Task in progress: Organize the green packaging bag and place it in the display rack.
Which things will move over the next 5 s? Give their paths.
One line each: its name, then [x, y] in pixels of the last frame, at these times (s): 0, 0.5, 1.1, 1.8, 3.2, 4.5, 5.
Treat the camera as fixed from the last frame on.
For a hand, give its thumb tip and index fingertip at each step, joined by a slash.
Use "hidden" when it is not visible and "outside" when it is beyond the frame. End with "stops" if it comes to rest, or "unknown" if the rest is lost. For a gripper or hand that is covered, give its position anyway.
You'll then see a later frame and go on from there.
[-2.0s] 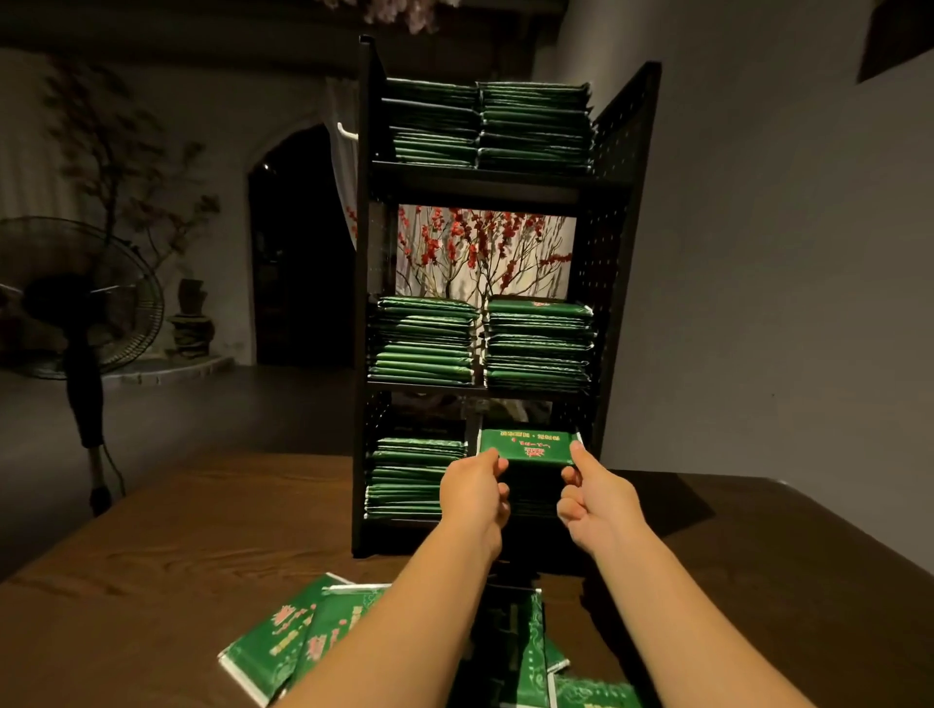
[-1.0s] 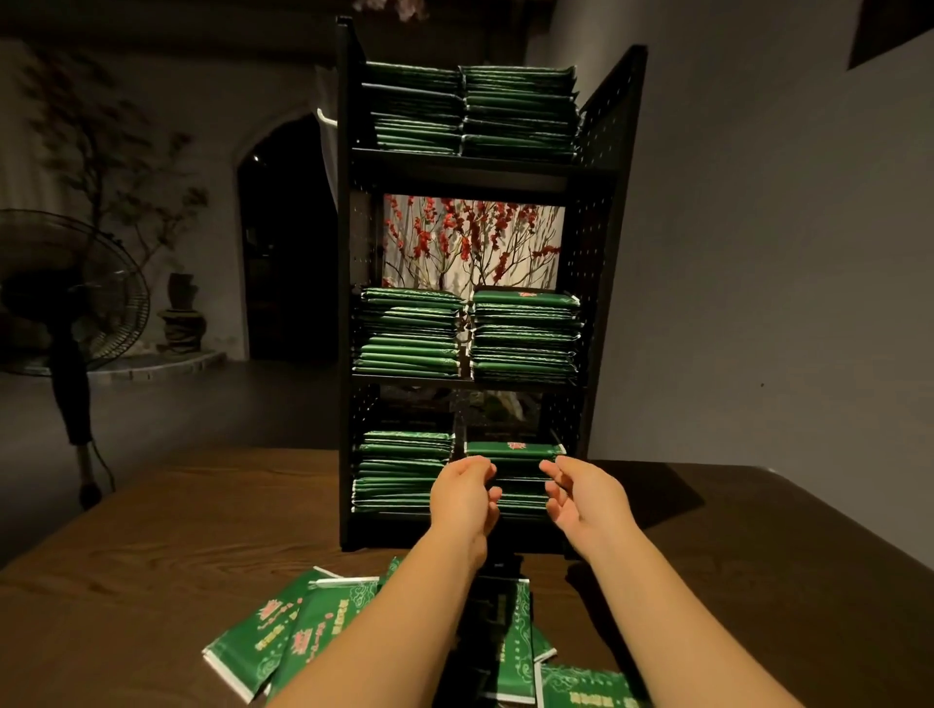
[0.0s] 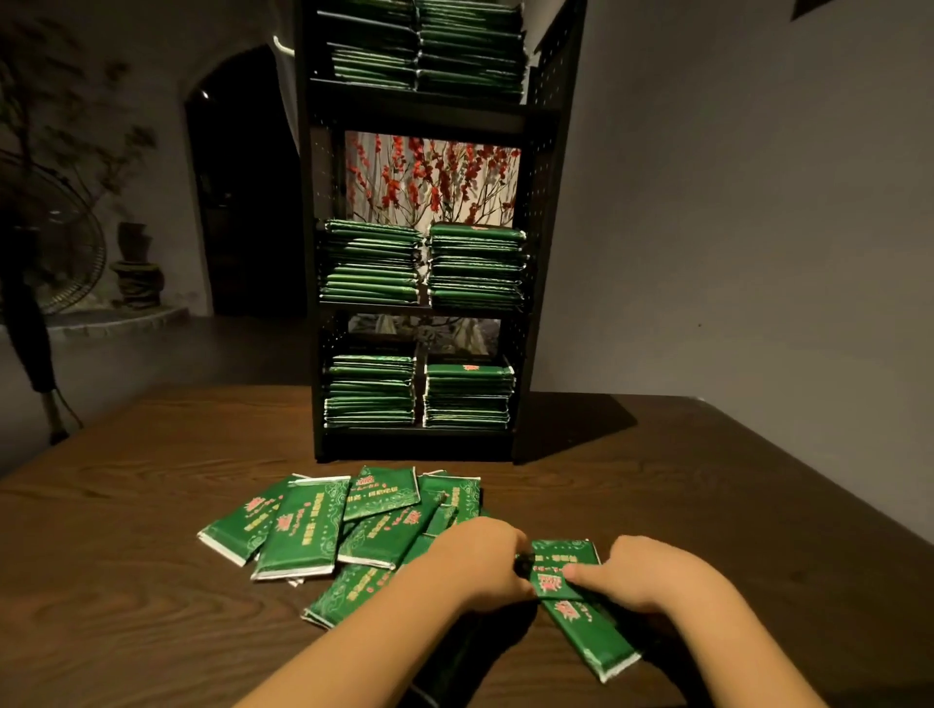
stack of green packets: [569, 575] [579, 578] [549, 512] [547, 513] [470, 359] stops
left hand: [535, 580]/[533, 547] [549, 585]/[545, 542] [525, 510]/[512, 489] [503, 529]/[489, 500] [434, 349]/[449, 371] [435, 431]/[437, 439] [368, 494]/[354, 456]
right hand: [561, 559]/[611, 574] [567, 585]/[593, 546] [558, 499]/[568, 488] [566, 528]/[569, 485] [496, 358]/[490, 369] [444, 427]/[432, 430] [460, 503]/[480, 495]

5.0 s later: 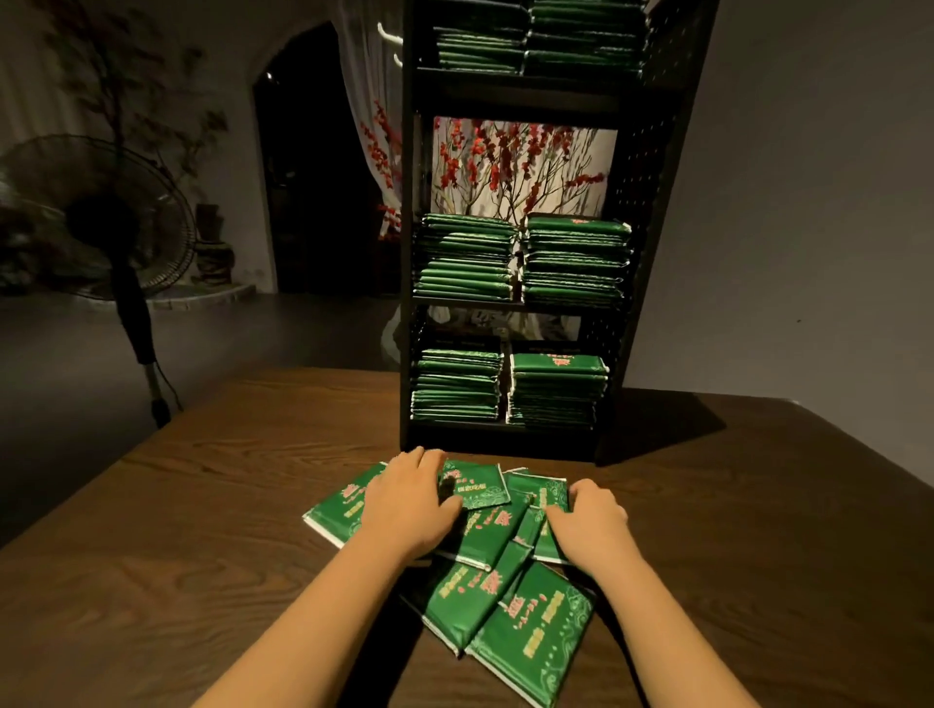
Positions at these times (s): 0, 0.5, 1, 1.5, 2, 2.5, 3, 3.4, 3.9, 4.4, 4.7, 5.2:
thick stack of green packets: [479, 508] [505, 507] [529, 491] [566, 468] [544, 453] [562, 477] [566, 512] [567, 512] [564, 515] [573, 468] [555, 442] [553, 429]
left hand: [461, 489]/[445, 449] [499, 507]/[471, 480] [472, 512]/[475, 467] [539, 504]/[515, 459] [496, 424]/[473, 412] [554, 486]/[541, 442] [550, 526]/[532, 447] [528, 525]/[534, 442] [534, 525]/[529, 458] [551, 471]/[534, 469] [532, 443]/[531, 454] [531, 429]/[536, 440]
right hand: [550, 504]/[568, 495] [508, 484]/[557, 488] [537, 486]/[551, 472] [584, 467]/[584, 452] [575, 473]/[580, 441] [570, 492]/[600, 440] [572, 549]/[589, 498] [574, 547]/[596, 476] [567, 549]/[581, 502] [598, 484]/[591, 472] [573, 449]/[570, 455] [570, 436]/[568, 440]

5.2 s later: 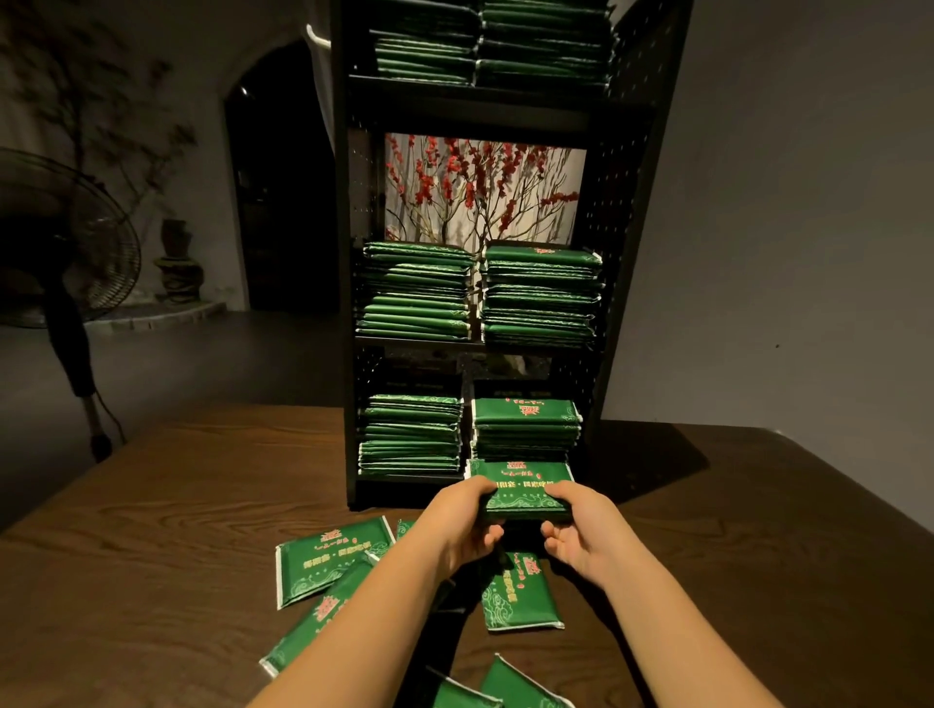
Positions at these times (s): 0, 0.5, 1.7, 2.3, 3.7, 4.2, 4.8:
stack of green packets: [525, 409] [525, 409] [525, 409] [525, 409] [523, 446] [524, 445] [524, 428]
thick stack of green packets: [520, 489] [519, 471] [521, 461] [520, 461] hidden hidden hidden
left hand: [495, 488]/[501, 499] [497, 465]/[506, 489] [497, 467]/[497, 481] [494, 471]/[503, 476] [504, 461]/[509, 467] [509, 466]/[515, 467] [516, 461]/[526, 453]
right hand: [540, 495]/[538, 499] [534, 479]/[531, 485] [554, 469]/[561, 486] [554, 469]/[550, 478] [545, 468]/[538, 470] [543, 465]/[535, 463] [533, 452]/[529, 441]

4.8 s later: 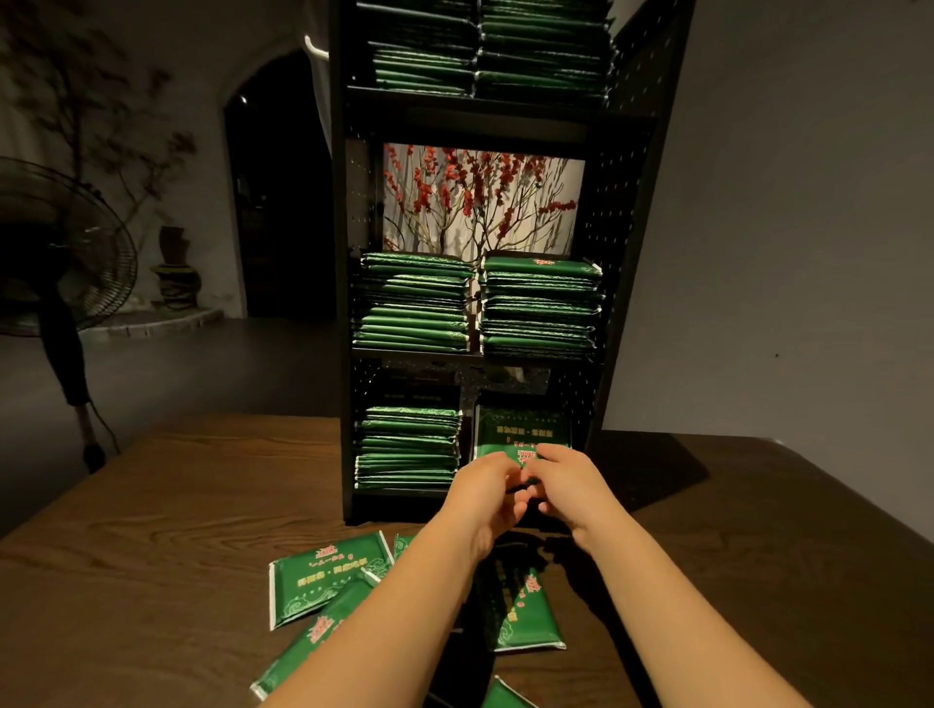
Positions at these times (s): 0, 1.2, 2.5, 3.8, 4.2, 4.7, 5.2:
stack of green packets: [522, 439] [515, 420] [518, 410] [523, 420] stops
left hand: [515, 474]/[525, 466] [531, 462]/[524, 463] [532, 455]/[529, 454] [539, 450]/[540, 450] [544, 445]/[543, 440] [529, 432]/[542, 430] [529, 434]/[539, 431]
right hand: [532, 464]/[527, 453] [536, 458]/[516, 412] [540, 455]/[529, 433] [552, 497]/[540, 469] [557, 497]/[547, 469] [552, 496]/[547, 460] [557, 492]/[547, 471]

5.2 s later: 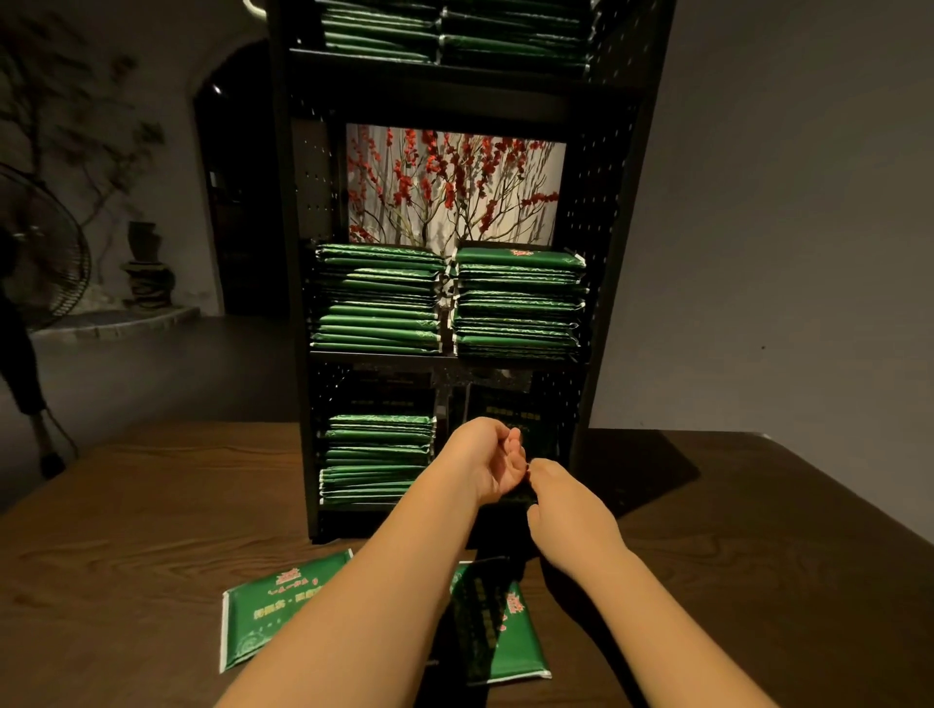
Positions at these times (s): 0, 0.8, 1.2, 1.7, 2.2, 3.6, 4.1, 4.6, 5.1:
bunch of green packets: [274, 606] [274, 606] [274, 606] [274, 606] [380, 622] [386, 543] [417, 571] [414, 549] [458, 585]
left hand: [509, 440]/[519, 438] [510, 444]/[517, 440] [496, 464]/[505, 469] [501, 487]/[508, 488] [410, 557]/[416, 559] [369, 550]/[355, 508] [407, 564]/[409, 526] [407, 551]/[402, 530] [419, 599]/[417, 565]
right hand: [540, 501]/[529, 478] [539, 497]/[530, 455] [533, 497]/[536, 471] [522, 506]/[524, 482] [497, 595]/[519, 590] [419, 565]/[421, 539] [424, 564]/[431, 532] [453, 565]/[470, 532] [492, 604]/[496, 546]

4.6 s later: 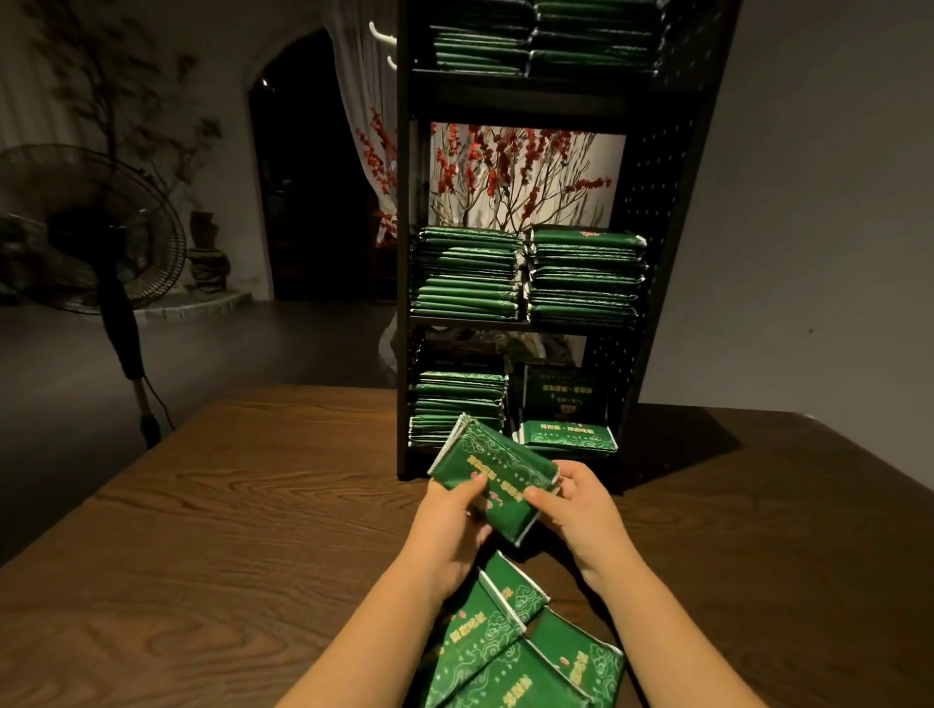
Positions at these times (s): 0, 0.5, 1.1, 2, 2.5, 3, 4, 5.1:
bunch of green packets: [495, 477] [528, 511] [566, 436] [568, 423] stops
bunch of green packets: [518, 650] [518, 650] [518, 650] [518, 650] [518, 650] [503, 669] [535, 583] [517, 522]
left hand: [487, 481]/[481, 466] [494, 522]/[491, 497] [535, 452]/[530, 472] [542, 442]/[550, 440] [548, 512]/[552, 514] outside/[496, 574] [536, 604]/[533, 525] [481, 564]/[471, 472]
right hand: [524, 494]/[537, 470] [555, 530]/[558, 485] [603, 458]/[591, 464] [604, 446]/[594, 446] [576, 507]/[569, 519] [551, 626]/[548, 591] [518, 529]/[557, 535] [532, 543]/[546, 499]

